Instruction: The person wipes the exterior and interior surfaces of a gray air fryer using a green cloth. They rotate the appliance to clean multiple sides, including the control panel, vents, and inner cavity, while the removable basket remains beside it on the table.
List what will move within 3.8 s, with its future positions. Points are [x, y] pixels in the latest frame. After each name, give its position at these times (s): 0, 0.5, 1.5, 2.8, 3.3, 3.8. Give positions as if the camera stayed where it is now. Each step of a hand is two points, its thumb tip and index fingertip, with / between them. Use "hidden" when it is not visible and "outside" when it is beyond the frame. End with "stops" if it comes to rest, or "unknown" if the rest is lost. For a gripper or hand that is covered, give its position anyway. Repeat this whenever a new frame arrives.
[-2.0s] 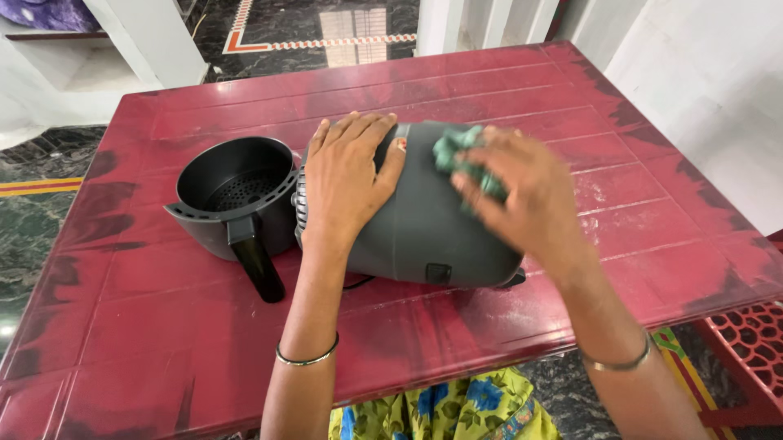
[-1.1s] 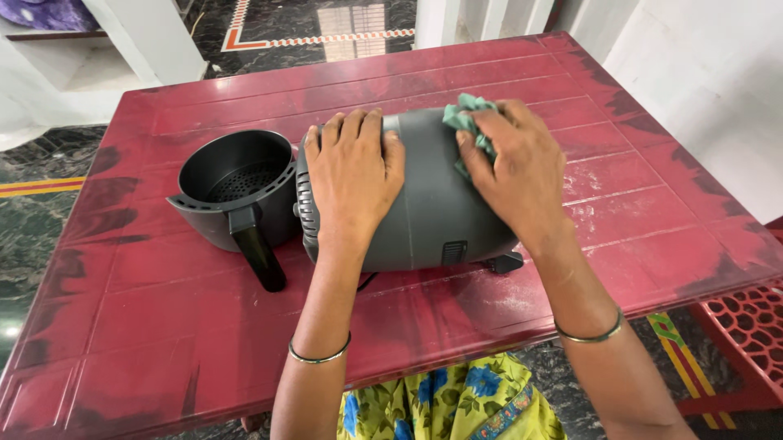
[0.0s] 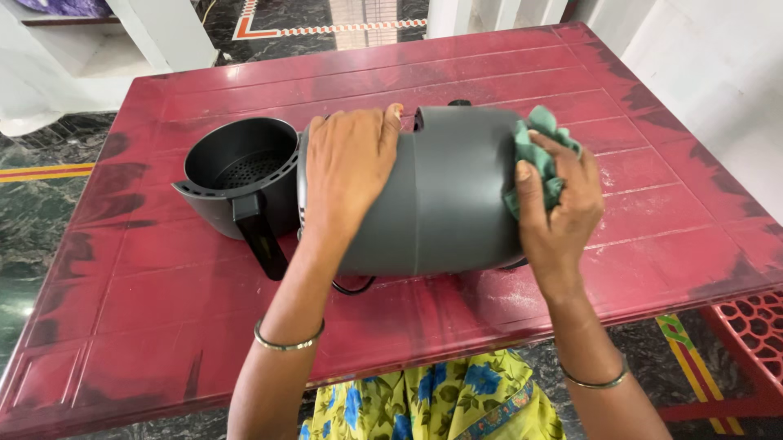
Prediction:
gray air fryer: [418, 191] [412, 181] [405, 188] [431, 147] [395, 158] [368, 186]
green cloth: [541, 156] [504, 131] [438, 135] [514, 56] [443, 59] [374, 88]
left hand: [398, 108]/[377, 145] [393, 149]/[380, 187] [387, 180]/[375, 218] [369, 177]/[388, 202] [371, 229]/[397, 230] [429, 253]/[403, 243]
right hand: [521, 162]/[534, 137] [492, 139]/[498, 118] [433, 156]/[433, 125] [473, 73]/[516, 46] [404, 91]/[441, 40] [349, 141]/[360, 71]

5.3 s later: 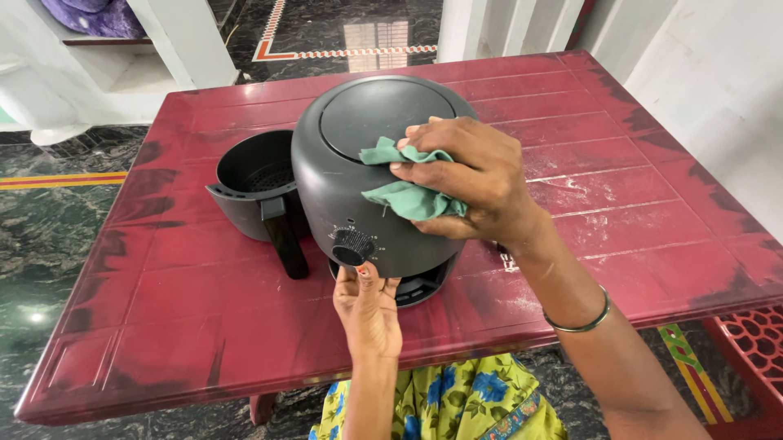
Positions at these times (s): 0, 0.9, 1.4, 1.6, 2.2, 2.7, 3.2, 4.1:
gray air fryer: [382, 186] [400, 192] [408, 184] [409, 184] [423, 177] [422, 179] stops
green cloth: [410, 181] [489, 142] [490, 143] [450, 164] [396, 244] [397, 278] [476, 277] [458, 293]
left hand: [365, 269]/[361, 255] [435, 278]/[420, 262] [457, 240]/[435, 222] [456, 244]/[434, 224] [416, 288]/[403, 271] [373, 284]/[372, 267] [399, 272]/[395, 263] [395, 305]/[403, 287]
right hand: [405, 224]/[402, 167] [479, 169]/[465, 135] [481, 163]/[470, 128] [451, 190]/[434, 152] [373, 280]/[355, 252] [406, 303]/[396, 300] [457, 285]/[452, 278] [443, 304]/[442, 287]

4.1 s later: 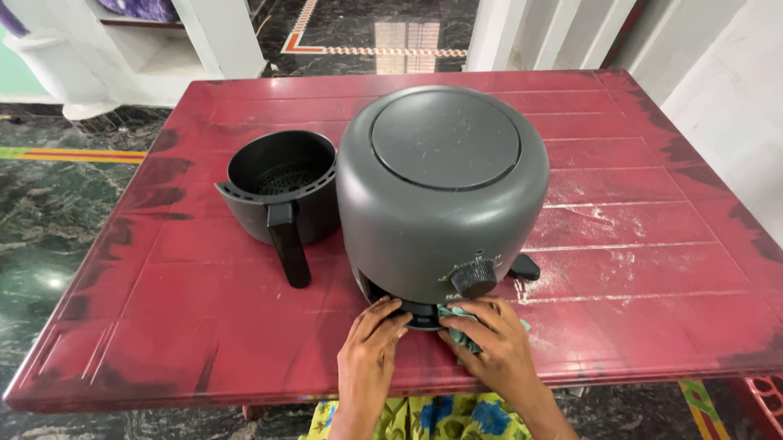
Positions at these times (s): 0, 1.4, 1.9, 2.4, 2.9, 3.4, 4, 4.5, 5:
gray air fryer: [440, 205] [447, 184] [445, 185] [446, 186] [453, 191] [448, 185] [453, 181] [457, 178] [446, 180]
green cloth: [462, 328] [472, 307] [475, 307] [465, 302] [480, 298] [454, 287] [490, 280] [446, 285] [401, 290]
left hand: [395, 332]/[405, 315] [406, 306]/[404, 296] [403, 305]/[400, 298] [400, 306]/[398, 298] [400, 309]/[398, 301] [394, 305]/[392, 297] [385, 303]/[381, 284] [376, 304]/[358, 268] [372, 303]/[358, 271]
right hand: [446, 337]/[446, 319] [449, 318]/[458, 286] [454, 333]/[495, 278] [475, 331]/[473, 284] [487, 314]/[471, 304] [468, 300]/[446, 292] [457, 296]/[432, 268] [453, 251]/[447, 236] [448, 310]/[399, 303]

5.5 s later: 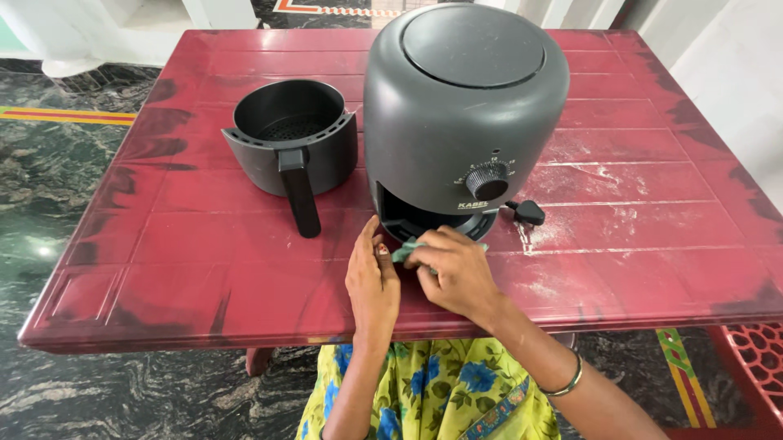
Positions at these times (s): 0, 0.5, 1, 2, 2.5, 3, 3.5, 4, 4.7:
gray air fryer: [460, 125] [465, 124] [474, 133] [475, 145] stops
green cloth: [410, 251] [418, 247] [481, 253] [532, 250] [427, 257] [463, 231] [489, 227] [519, 214] [494, 169]
right hand: [424, 264]/[411, 259] [443, 218]/[426, 212] [524, 205]/[486, 223] [577, 227]/[563, 224] [414, 268]/[417, 266] [440, 243]/[447, 253] [469, 235]/[481, 243] [496, 222]/[514, 249] [468, 190]/[474, 190]

